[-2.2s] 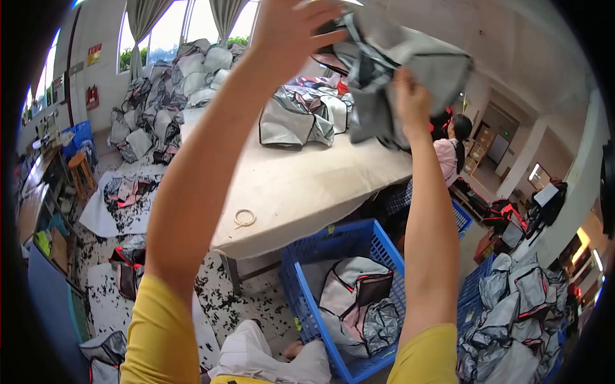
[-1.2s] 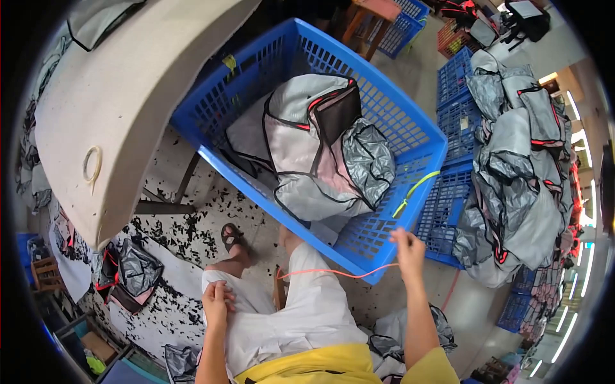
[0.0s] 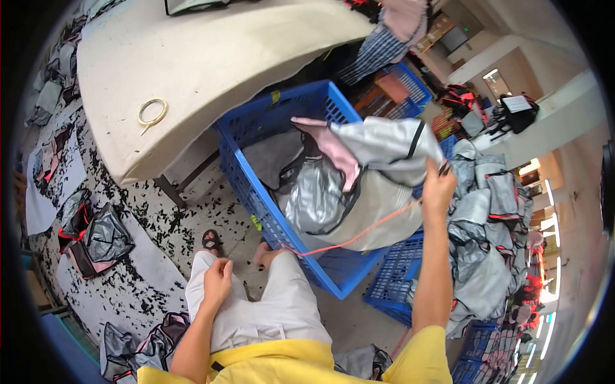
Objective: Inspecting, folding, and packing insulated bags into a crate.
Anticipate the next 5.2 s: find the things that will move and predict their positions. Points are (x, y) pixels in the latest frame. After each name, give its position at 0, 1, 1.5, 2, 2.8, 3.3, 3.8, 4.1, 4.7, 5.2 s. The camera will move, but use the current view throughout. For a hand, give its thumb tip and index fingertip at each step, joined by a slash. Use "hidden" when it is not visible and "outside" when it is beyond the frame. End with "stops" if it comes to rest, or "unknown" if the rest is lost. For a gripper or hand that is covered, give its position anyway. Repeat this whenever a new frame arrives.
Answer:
white, silver and pink insulated bag: (360, 178) (288, 300) (271, 342) (265, 346) (312, 291) (289, 280) (277, 273) (278, 272) (279, 269) (285, 259)
black thread snips on an orange cord: (444, 169) (439, 304) (402, 348) (460, 366) (388, 332) (399, 324) (404, 322) (402, 326) (407, 319) (407, 311)
left hand: (230, 263)/(230, 264) (157, 238)/(165, 221) (143, 301)/(123, 273) (156, 313)/(147, 294) (233, 266)/(235, 261) (244, 270)/(248, 265) (246, 270)/(243, 262) (276, 249)/(271, 242) (273, 245)/(282, 253) (243, 230)/(255, 235)
right hand: (428, 159)/(429, 162) (431, 299)/(416, 300) (376, 352)/(379, 344) (428, 358)/(428, 347) (374, 323)/(378, 312) (385, 316)/(382, 310) (389, 313)/(385, 306) (391, 316)/(385, 312) (396, 310)/(392, 304) (397, 303)/(391, 297)

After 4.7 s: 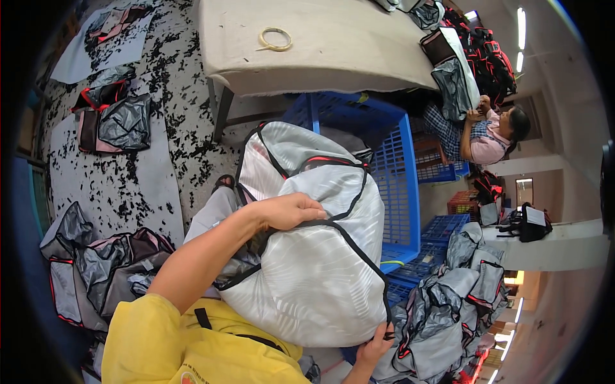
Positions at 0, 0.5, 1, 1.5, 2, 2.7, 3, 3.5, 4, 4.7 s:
black thread snips on an orange cord: (388, 336) (390, 329) (390, 330) (389, 330) (388, 331) (411, 332) (365, 292) (371, 294) (313, 222) (309, 224)
left hand: (326, 215)/(325, 227) (309, 187)/(314, 198) (288, 228)/(283, 229) (296, 227)/(307, 215) (301, 227)/(306, 219) (322, 320)/(338, 309) (322, 326)/(337, 315) (311, 319)/(318, 313) (279, 240)/(280, 227) (289, 235)/(288, 230)
right hand: (383, 324)/(380, 318) (386, 319)/(382, 312) (384, 318)/(382, 311) (383, 319)/(380, 312) (383, 320)/(380, 310) (403, 315)/(401, 314) (344, 282)/(342, 291) (353, 282)/(353, 271) (303, 223)/(313, 224) (302, 225)/(311, 226)

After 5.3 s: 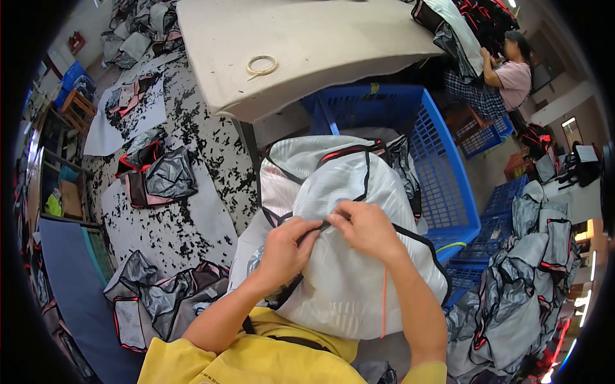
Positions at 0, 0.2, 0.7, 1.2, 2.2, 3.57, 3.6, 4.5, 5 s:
white, silver and pink insulated bag: (341, 240) (332, 237) (344, 240) (346, 242) (350, 254) (382, 249) (385, 249) (373, 256) (384, 258)
black thread snips on an orange cord: (343, 215) (376, 232) (441, 265) (437, 264) hidden (467, 289) (467, 290) hidden hidden
left hand: (317, 235)/(318, 224) (311, 235)/(311, 228) (335, 227)/(332, 226) (326, 238)/(323, 242) (370, 198)/(363, 184) (309, 207)/(308, 197) (311, 208)/(310, 202) (294, 219)/(297, 234) (297, 207)/(306, 221)
right hand: (332, 217)/(339, 216) (385, 209)/(389, 203) (425, 260)/(432, 255) (420, 260)/(428, 258) (424, 289)/(422, 297) (456, 285)/(457, 287) (462, 282)/(463, 284) (469, 272)/(448, 270) (447, 312)/(450, 305)

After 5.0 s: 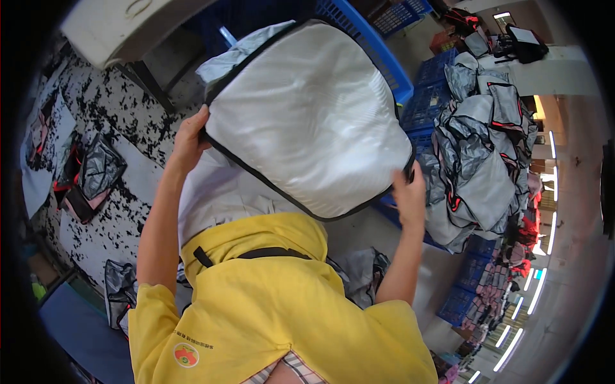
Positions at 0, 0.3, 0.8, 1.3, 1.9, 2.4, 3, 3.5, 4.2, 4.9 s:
white, silver and pink insulated bag: (309, 120) (405, 99) (317, 110) (306, 129) (296, 125) (311, 133) (297, 133) (276, 134) (211, 122) (204, 125)
black thread snips on an orange cord: hidden hidden hidden (451, 214) (454, 209) (456, 205) (426, 183) (370, 147) hidden hidden
left hand: (203, 106)/(218, 116) outside (489, 137)/(503, 98) (320, 203)/(334, 176) (321, 203)/(335, 179) (303, 205)/(319, 177) (300, 205)/(314, 178) (235, 213)/(232, 209) (238, 160)/(230, 155) (230, 166)/(223, 164)
right hand: (404, 164)/(406, 159) (474, 173)/(470, 175) (395, 207)/(391, 210) (482, 210)/(478, 171) unknown

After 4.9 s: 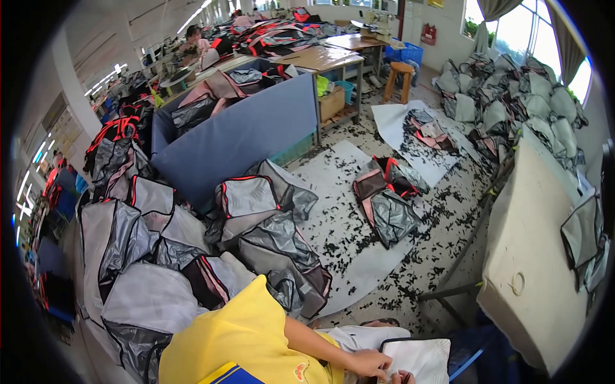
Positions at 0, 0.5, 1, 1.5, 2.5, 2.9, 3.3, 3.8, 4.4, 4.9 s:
white, silver and pink insulated bag: (418, 361) outside outside outside outside stops
left hand: (381, 378)/(382, 370) (384, 369)/(379, 367) (379, 368)/(377, 369) (381, 371)/(377, 372) (377, 368)/(376, 369) (378, 368)/(377, 368) stops
right hand: (398, 374)/(397, 374) (393, 370)/(392, 375) (387, 372)/(386, 370) (390, 374)/(389, 374) (387, 373)/(386, 372) (386, 372)/(384, 374) (391, 371)/(385, 375) (384, 375)/(385, 373) stops

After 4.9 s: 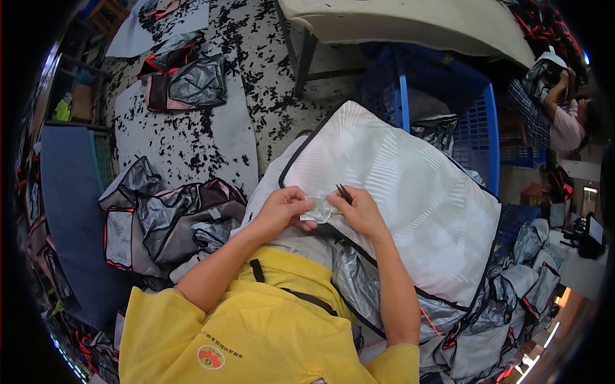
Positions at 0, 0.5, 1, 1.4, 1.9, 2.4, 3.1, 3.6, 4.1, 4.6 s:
white, silver and pink insulated bag: (396, 206) (394, 207) (394, 202) (403, 222) (412, 241) (511, 219) (414, 184) (433, 201) (410, 200) (413, 206)
black thread snips on an orange cord: (344, 194) (367, 189) (413, 242) (443, 282) (471, 320) (497, 356) (436, 295) hidden hidden hidden
left hand: (311, 203)/(308, 205) (311, 205)/(310, 206) (320, 219)/(320, 222) (305, 177)/(307, 185) (343, 123)/(333, 127) (314, 34)/(324, 45) (295, 134)/(286, 100) (361, 230)/(383, 223) (347, 254)/(373, 252) (345, 257)/(357, 251)
right hand: (331, 199)/(334, 202) (355, 187)/(354, 190) (500, 217)/(496, 225) (497, 256)/(490, 262) (478, 309)/(465, 312) (509, 347)/(500, 340) (439, 290)/(431, 288) (437, 291)/(430, 289) (439, 267)/(448, 252) (450, 310)/(453, 298)

